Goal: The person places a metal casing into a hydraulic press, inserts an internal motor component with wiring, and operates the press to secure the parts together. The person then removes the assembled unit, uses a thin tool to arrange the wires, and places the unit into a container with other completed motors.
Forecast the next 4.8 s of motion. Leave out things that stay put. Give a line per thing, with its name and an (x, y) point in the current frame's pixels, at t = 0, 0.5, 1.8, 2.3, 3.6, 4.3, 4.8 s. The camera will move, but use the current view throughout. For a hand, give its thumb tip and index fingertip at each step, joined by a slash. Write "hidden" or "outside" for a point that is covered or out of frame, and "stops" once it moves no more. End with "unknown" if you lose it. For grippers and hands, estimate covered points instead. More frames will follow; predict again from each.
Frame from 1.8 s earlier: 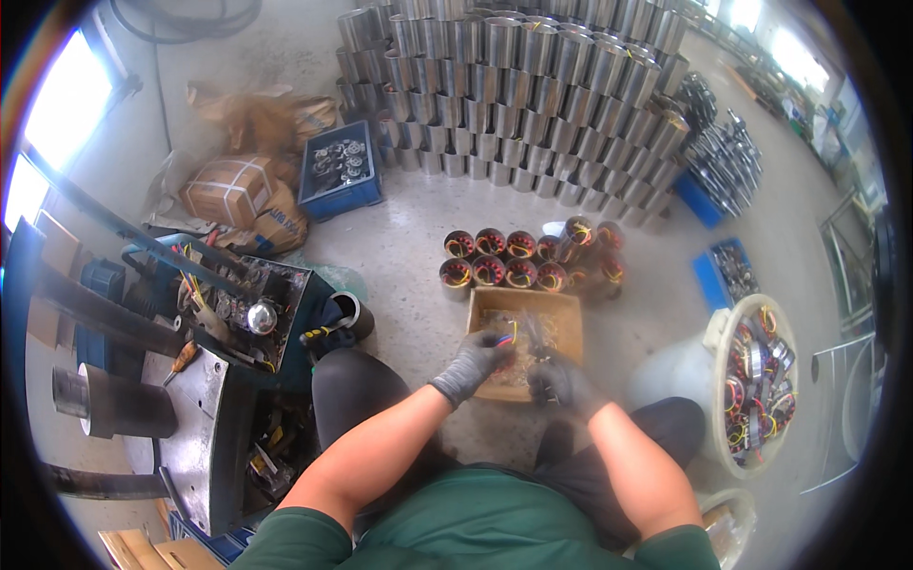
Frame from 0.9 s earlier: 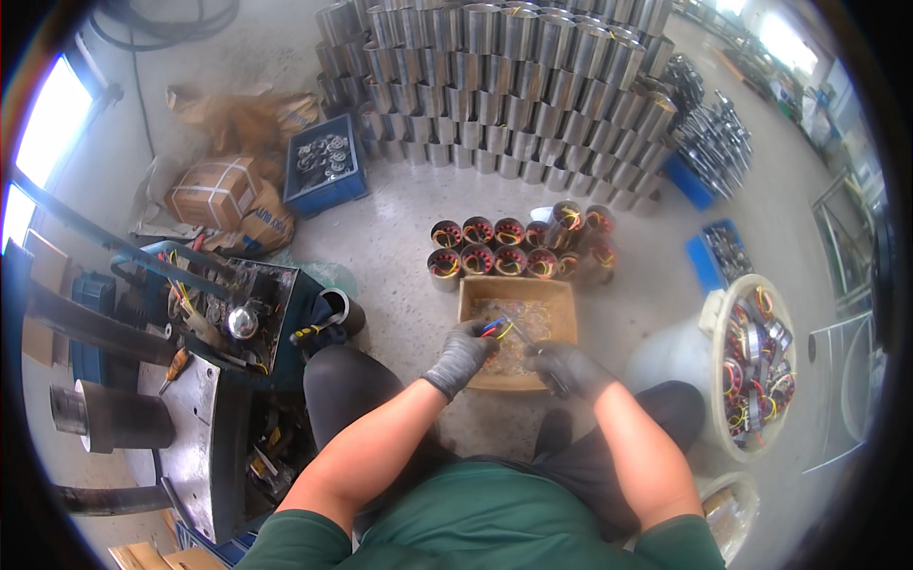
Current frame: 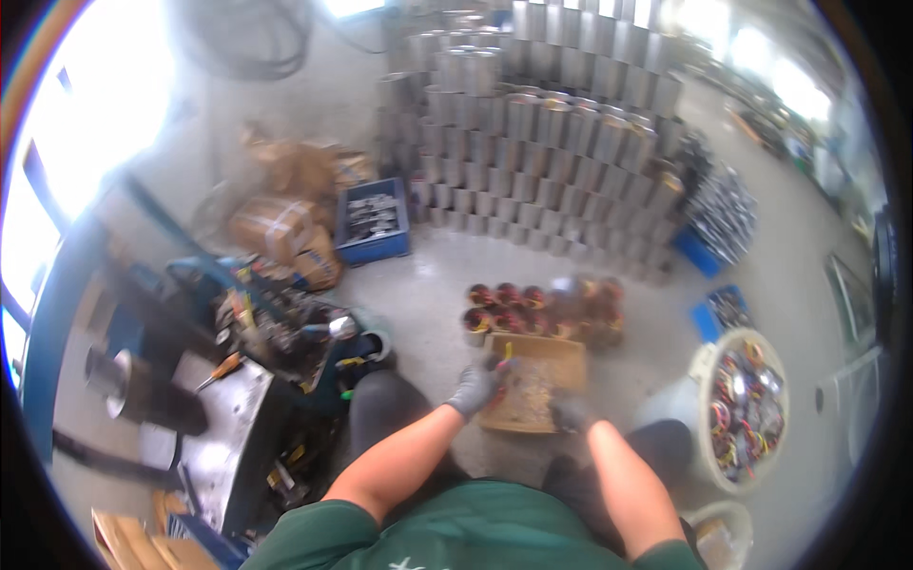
black-handled scissors: (556, 399) (606, 342) (742, 367) (656, 344) (573, 373) (576, 379) (575, 380)
motor stator with colored wires: (495, 385) (359, 362) hidden hidden hidden hidden hidden
motor stator with colored wires: hidden hidden hidden (615, 352) (548, 387) stops
left hand: (510, 365)/(509, 362) (377, 383)/(378, 377) (413, 309)/(416, 299) (561, 369)/(560, 344) (530, 361)/(532, 349) (534, 366)/(529, 364) (541, 360)/(545, 360)
right hand: (548, 408)/(547, 403) (598, 340)/(596, 337) (734, 380)/(749, 365) (630, 348)/(631, 335) (553, 375)/(559, 368) stops

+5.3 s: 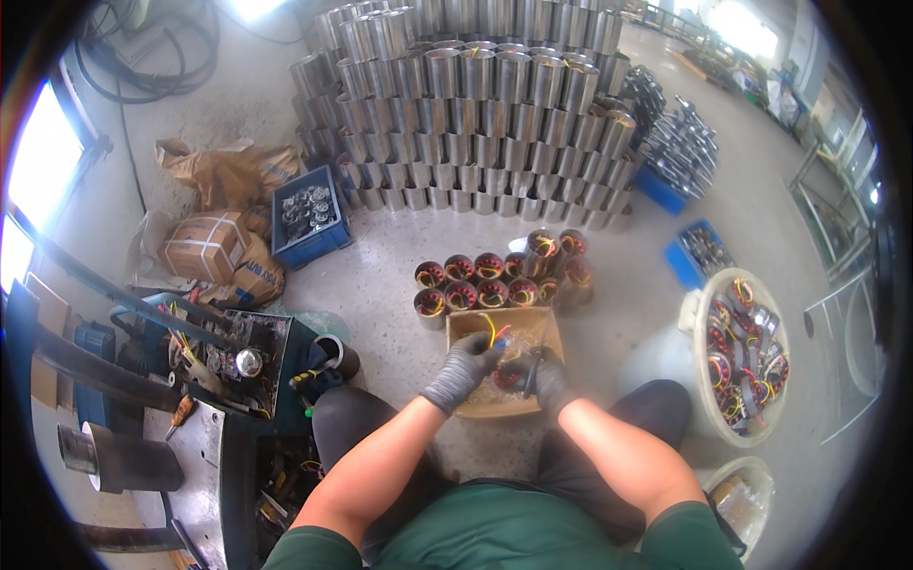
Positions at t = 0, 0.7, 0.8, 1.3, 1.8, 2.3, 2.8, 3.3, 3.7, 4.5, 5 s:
black-handled scissors: (536, 362) (526, 369) (522, 367) (513, 363) (520, 376) (518, 390) (514, 383) (528, 371) (553, 334) (709, 287) (775, 309)
motor stator with colored wires: (511, 373) (480, 356) (480, 354) (477, 377) (471, 392) (470, 393) (470, 391) (463, 390) (384, 324) hidden hidden
left hand: (505, 345)/(503, 341) (486, 333)/(493, 332) (484, 333)/(492, 329) (495, 347)/(499, 345) (496, 364)/(496, 361) (496, 370)/(489, 366) (492, 368)/(486, 370) (483, 368)/(483, 356) (375, 333)/(373, 327) (318, 440)/(329, 436) (309, 422)/(318, 415)
right hand: (508, 360)/(513, 351) (505, 358)/(511, 341) (503, 362)/(510, 340) (504, 369)/(501, 362) (508, 377)/(501, 376) (513, 394)/(507, 392) (509, 389)/(511, 383) (515, 383)/(512, 376) (545, 341)/(546, 338) (699, 280)/(695, 273) (766, 316)/(773, 311)

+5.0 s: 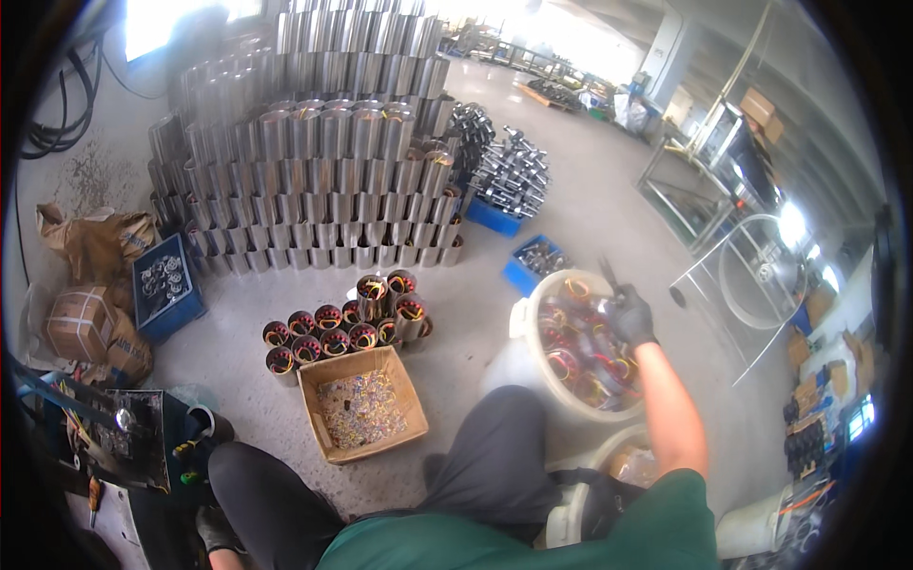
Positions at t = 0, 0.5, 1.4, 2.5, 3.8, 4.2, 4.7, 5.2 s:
black-handled scissors: (616, 292) (562, 290) (362, 386) (389, 365) (382, 392) (353, 397) (366, 381) (336, 404)
motor stator with colored wires: hidden hidden (349, 393) (349, 386) (360, 404) (339, 413) (348, 399) (326, 406)
left hand: (201, 499)/(207, 490) (217, 345)/(226, 331) (368, 411)/(336, 361) (331, 384)/(339, 367) (370, 423)/(367, 405) (353, 422)/(354, 403) (308, 378)/(311, 373) (301, 380)/(308, 378)
right hand: (607, 301)/(614, 295) (554, 293)/(562, 286) (334, 383)/(340, 377) (360, 382)/(370, 373) (358, 406)/(358, 394) (354, 401)/(360, 386) (353, 391)/(358, 383) (321, 396)/(324, 386)

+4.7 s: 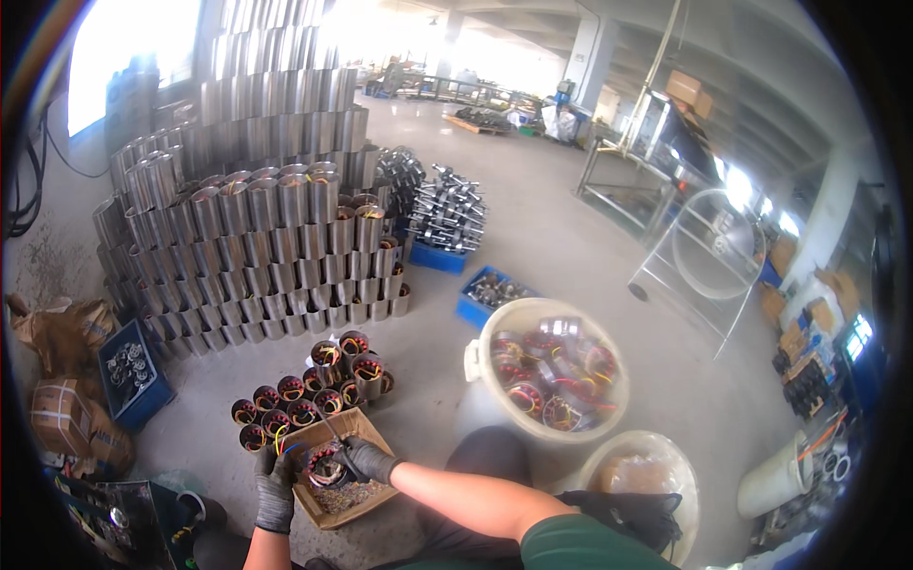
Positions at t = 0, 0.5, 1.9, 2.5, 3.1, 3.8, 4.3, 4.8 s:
black-handled scissors: (342, 446) (317, 474) (333, 467) (351, 464) (341, 475) (339, 476) (340, 477) (355, 482)
motor stator with colored wires: (328, 467) (308, 477) (328, 483) (313, 479) (315, 487) (315, 489) (314, 489) (309, 483)
left hand: (285, 454)/(286, 449) (279, 457)/(286, 453) (308, 455)/(315, 458) (300, 453)/(307, 454) (307, 462)/(308, 455) (309, 465)/(312, 459) (308, 464)/(312, 459) (298, 465)/(298, 462)
right hand: (332, 458)/(336, 449) (301, 469)/(301, 459) (322, 463)/(317, 459) (333, 468)/(334, 454) (331, 469)/(340, 481) (332, 471)/(349, 489) (333, 477)/(355, 495) (355, 495)/(348, 491)

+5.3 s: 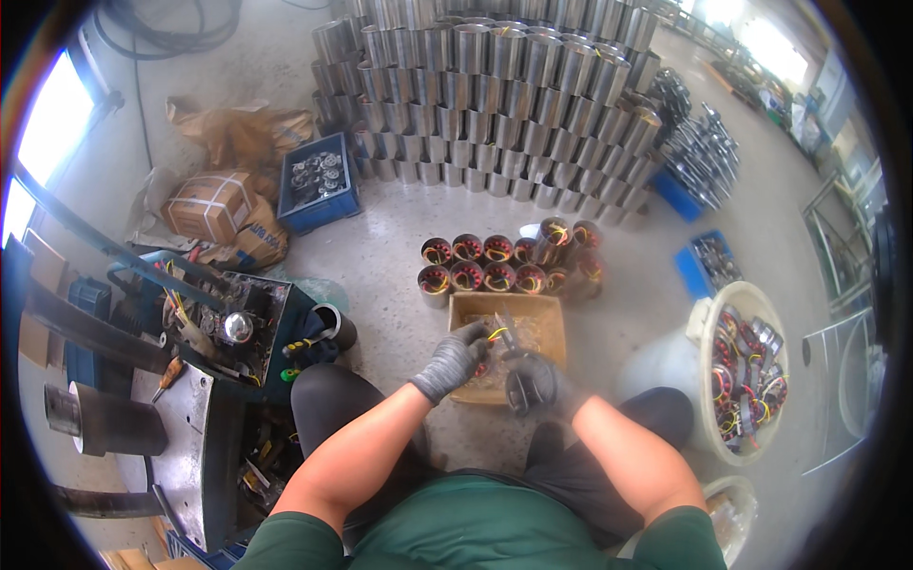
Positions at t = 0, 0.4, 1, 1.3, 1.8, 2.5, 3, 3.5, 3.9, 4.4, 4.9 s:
black-handled scissors: (516, 359) (509, 380) (511, 370) (512, 368) (514, 362) (562, 318) (609, 296) (767, 286) (750, 317) (750, 313) (687, 321)
motor stator with colored wires: (476, 365) (483, 361) (477, 359) (479, 366) (470, 361) (319, 424) (328, 466) hidden hidden hidden hidden
left hand: (483, 341)/(488, 334) (491, 341)/(497, 336) (481, 333)/(485, 331) (487, 338)/(490, 336) (478, 325)/(479, 321) (318, 398)/(318, 387) (309, 445)/(306, 440) (313, 413)/(311, 406) (332, 291)/(336, 283) (464, 308)/(466, 304) (527, 333)/(526, 312)
right hand: (507, 363)/(500, 358) (504, 376)/(499, 380) (505, 371)/(499, 364) (500, 365)/(495, 370) (504, 363)/(502, 372) (556, 312)/(551, 309) (604, 288)/(599, 289) (753, 298)/(758, 287) (746, 326)/(750, 315) (745, 312)/(752, 304) (691, 290)/(690, 277)

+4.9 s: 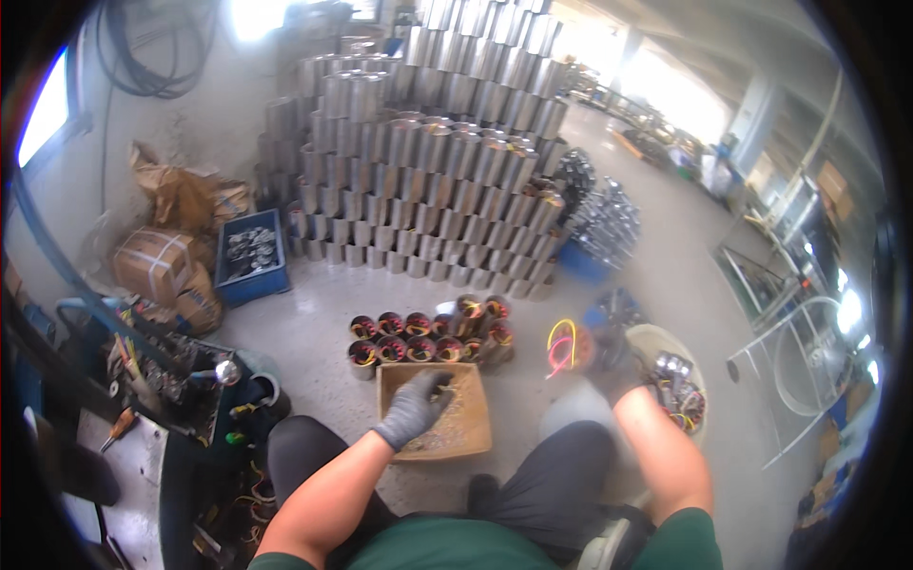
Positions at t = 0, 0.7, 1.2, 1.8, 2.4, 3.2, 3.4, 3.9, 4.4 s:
black-handled scissors: (594, 366) (480, 388) (467, 403) (467, 400) (458, 409) (449, 417) (435, 422) (441, 432) (463, 392)
motor stator with colored wires: (578, 349) (451, 410) (441, 410) (421, 421) (405, 411) (399, 416) (398, 417) (405, 429) (350, 365)
left hand: (449, 392)/(447, 374) (437, 396)/(437, 385) (430, 391)/(425, 392) (426, 403)/(428, 399) (407, 386)/(412, 387) (408, 395)/(410, 392) (406, 398)/(406, 397) (414, 407)/(413, 406) (338, 353)/(339, 351)
right hand: (590, 339)/(588, 329) (452, 397)/(447, 392) (452, 393)/(458, 390) (446, 394)/(455, 380) (442, 401)/(444, 398) (442, 421)/(437, 417) (429, 424)/(425, 422) (428, 431)/(426, 431) (454, 398)/(453, 390)

